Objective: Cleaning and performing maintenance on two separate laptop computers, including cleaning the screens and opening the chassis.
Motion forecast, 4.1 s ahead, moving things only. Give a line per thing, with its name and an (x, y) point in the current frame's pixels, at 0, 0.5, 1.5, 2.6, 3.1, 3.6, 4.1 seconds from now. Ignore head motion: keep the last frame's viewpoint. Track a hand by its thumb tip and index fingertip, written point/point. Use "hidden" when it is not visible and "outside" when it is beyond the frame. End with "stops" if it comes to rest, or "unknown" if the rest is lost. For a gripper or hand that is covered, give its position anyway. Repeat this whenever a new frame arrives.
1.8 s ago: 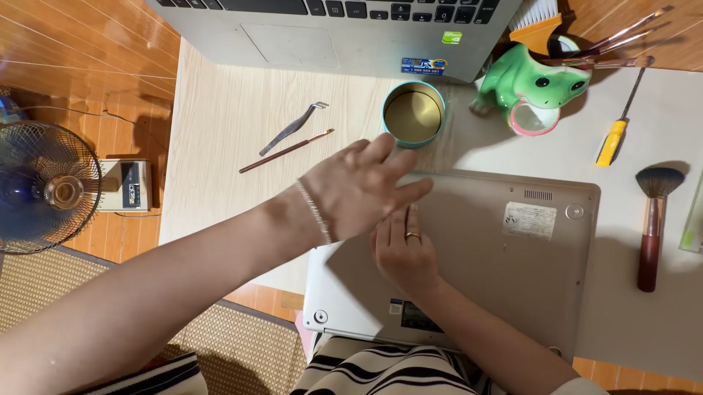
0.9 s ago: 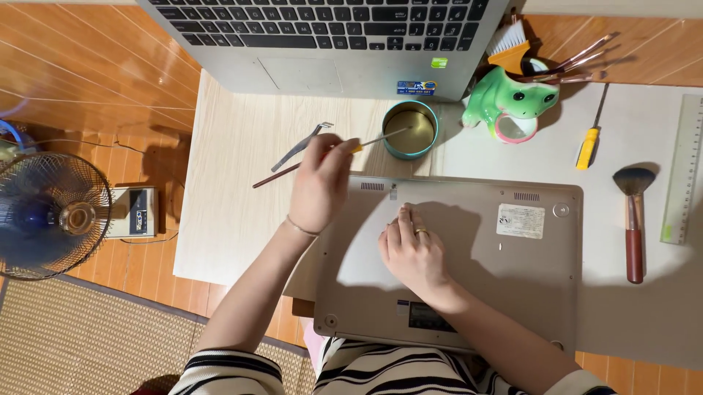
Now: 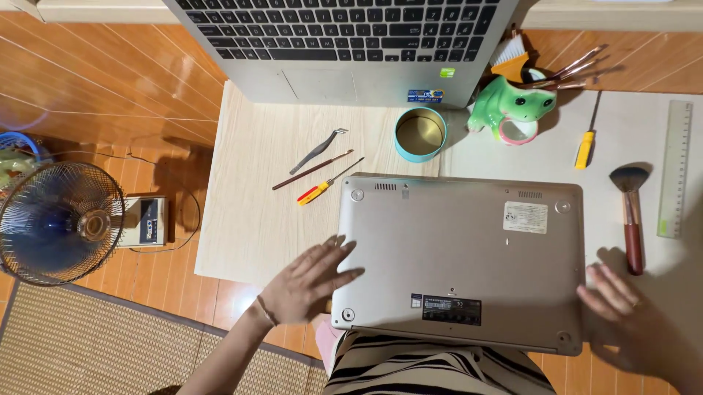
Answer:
rose-gold ASUS laptop: (459, 261) (459, 256) (484, 221) (461, 232) (452, 231) stops
orange flat brush with white bristles: (511, 66) (511, 66) (511, 66) (511, 66) (511, 66) (512, 61) (556, 34)
left hand: (336, 294)/(363, 267) (345, 293)/(362, 265) (311, 161)/(318, 171) (365, 153)/(348, 171) (356, 152)/(346, 173) stops
right hand: (593, 332)/(584, 283) (559, 319)/(555, 285) (688, 198)/(681, 223) (557, 181)/(575, 195) (538, 179)/(565, 199) (516, 63)/(526, 54) (577, 24)/(590, 15)

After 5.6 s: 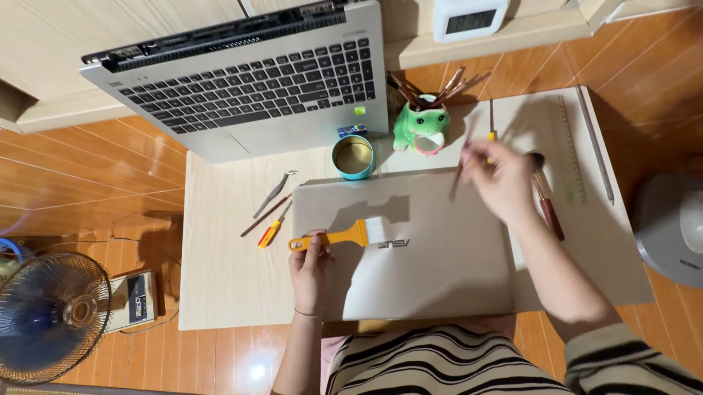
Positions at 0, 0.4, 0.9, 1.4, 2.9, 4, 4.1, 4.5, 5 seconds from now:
orange flat brush with white bristles: (343, 236) (335, 240) (467, 168) (331, 199) (338, 313) (477, 213) (461, 218) (294, 254) (373, 259)
thin rose-gold makeup brush: (461, 165) (439, 88) hidden hidden hidden hidden hidden hidden hidden
left hand: (314, 239)/(323, 233) (307, 242)/(307, 231) (456, 161)/(452, 158) (313, 196)/(314, 194) (351, 307)/(339, 313) (464, 209)/(461, 199) (450, 216)/(448, 202) (290, 250)/(284, 250) (355, 258)/(354, 251)
right hand: (467, 158)/(466, 152) (438, 91)/(446, 81) (497, 224)/(505, 209) (496, 223)/(507, 209) (506, 221)/(513, 214) (530, 222)/(535, 206) (534, 223)/(540, 205) (540, 224)/(546, 211) (550, 230)/(541, 225)

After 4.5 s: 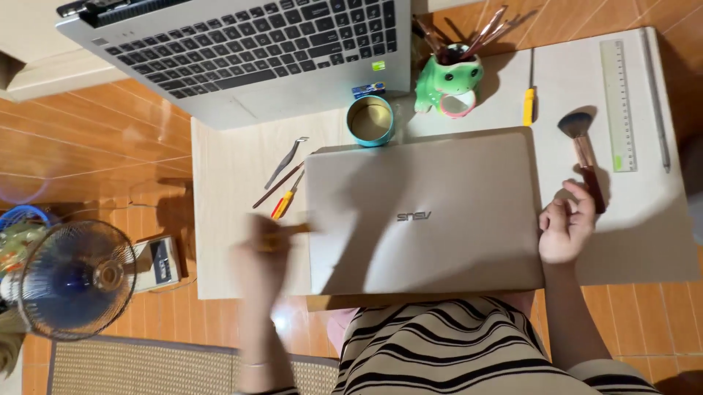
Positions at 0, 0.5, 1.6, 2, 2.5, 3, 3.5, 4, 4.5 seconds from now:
rose-gold ASUS laptop: (423, 214) (423, 214) (423, 214) (423, 214) (423, 214) (392, 211) (397, 195) (392, 192) (393, 198)
orange flat brush with white bristles: (288, 232) (373, 236) (495, 278) (287, 276) (265, 209) (277, 227) (275, 213) (269, 205) (269, 288)
left hand: (283, 228)/(276, 228) (353, 235)/(352, 228) (486, 285)/(489, 270) (272, 279)/(271, 276) (282, 228)/(282, 213) (302, 242)/(296, 230) (285, 238)/(272, 218) (241, 195)/(248, 204) (255, 268)/(256, 282)
right hand: (557, 200)/(566, 186) (568, 208)/(558, 201) (560, 209)/(549, 202) (562, 206)/(554, 202) (477, 200)/(488, 178) (376, 147)/(391, 127) (379, 141)/(417, 121) (381, 130)/(419, 110) (385, 127)/(423, 111)

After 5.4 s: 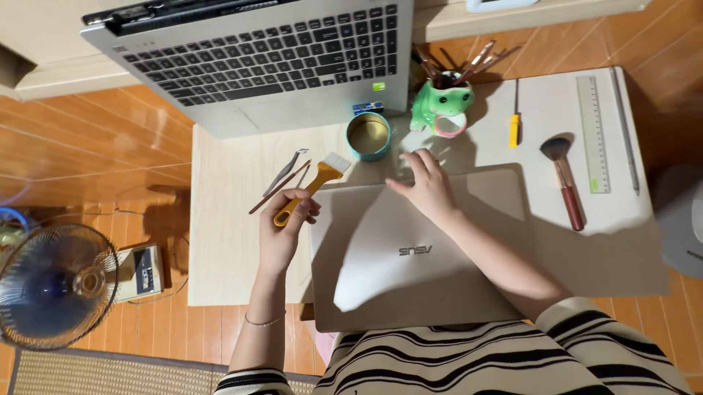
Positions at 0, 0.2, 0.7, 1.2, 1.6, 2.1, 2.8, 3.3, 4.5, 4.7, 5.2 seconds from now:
orange flat brush with white bristles: (314, 185) (373, 172) (459, 172) (330, 181) (486, 177) (573, 216) (525, 144) (459, 69) (461, 61) stops
left hand: (304, 200)/(309, 196) (359, 181)/(361, 179) (452, 179)/(455, 173) (317, 187)/(315, 189) (496, 183)/(493, 176) (571, 231)/(543, 230) (404, 260)/(406, 215) (379, 259)/(379, 230) (423, 295)/(432, 264) (421, 289)/(432, 263) (416, 290)/(435, 270)
right hand: (384, 190)/(404, 175) (409, 232)/(418, 210) (409, 330)/(398, 279) (414, 332)/(398, 277) (394, 316)/(385, 266) (398, 310)/(393, 273) (563, 146)/(559, 142) (467, 71)/(474, 58) (456, 322)/(437, 315) (455, 315)/(433, 310) (451, 314)/(431, 305)

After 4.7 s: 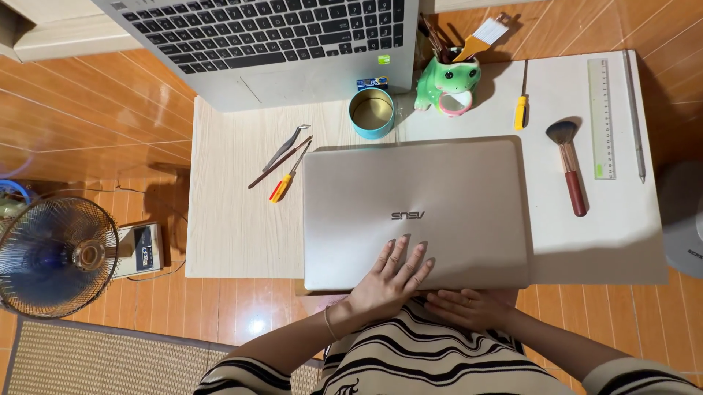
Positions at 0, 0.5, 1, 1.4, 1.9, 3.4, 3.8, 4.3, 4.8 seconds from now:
rose-gold ASUS laptop: (414, 216) (414, 216) (416, 219) (412, 219) (414, 219) (411, 219) (419, 213) (413, 197) (417, 163)
left hand: (416, 283)/(430, 257) (411, 283)/(432, 264) (319, 265)/(305, 250) (315, 267)/(301, 263) (309, 274)/(301, 272) (400, 272)/(416, 251) (406, 274)/(424, 241) (427, 183)/(422, 168) (423, 53)/(405, 48)
right hand: (450, 310)/(429, 304) (447, 309)/(426, 299) (509, 277)/(528, 257) (523, 274)/(530, 260) (525, 268)/(531, 262) (537, 260)/(523, 263) (517, 272)/(493, 265) (398, 302)/(383, 253) (397, 305)/(381, 263)

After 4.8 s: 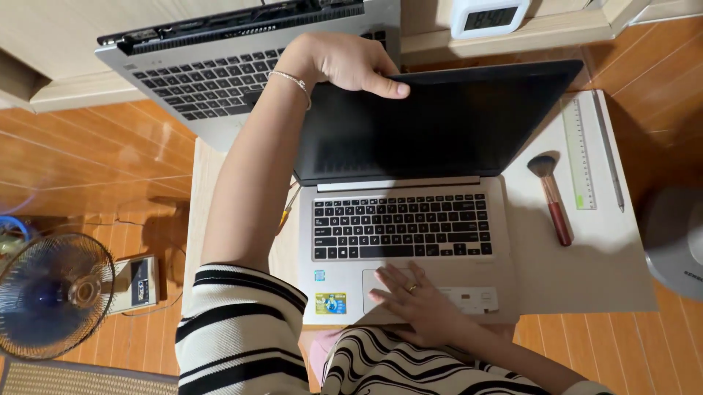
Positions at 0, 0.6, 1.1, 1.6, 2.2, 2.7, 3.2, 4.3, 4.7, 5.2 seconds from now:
large makeup brush with dark red handle: (552, 200) (552, 200) (552, 200) (537, 200) (287, 162) (296, 138) (308, 131) (300, 181) (288, 194) (257, 136)
left hand: (406, 98)/(391, 90) (411, 79)/(383, 69) (411, 136)/(402, 85) (412, 257)/(408, 257) (285, 188)/(279, 173) (301, 151)/(296, 142) (328, 152)/(324, 142) (312, 195)/(311, 188) (294, 192)/(290, 190) (272, 155)/(269, 149)
right hand: (390, 333)/(373, 291) (395, 331)/(375, 293) (508, 217)/(512, 202) (541, 186)/(543, 180) (519, 164)/(535, 152) (512, 164)/(510, 149) (511, 164)/(510, 149) (507, 163)/(508, 147) stops

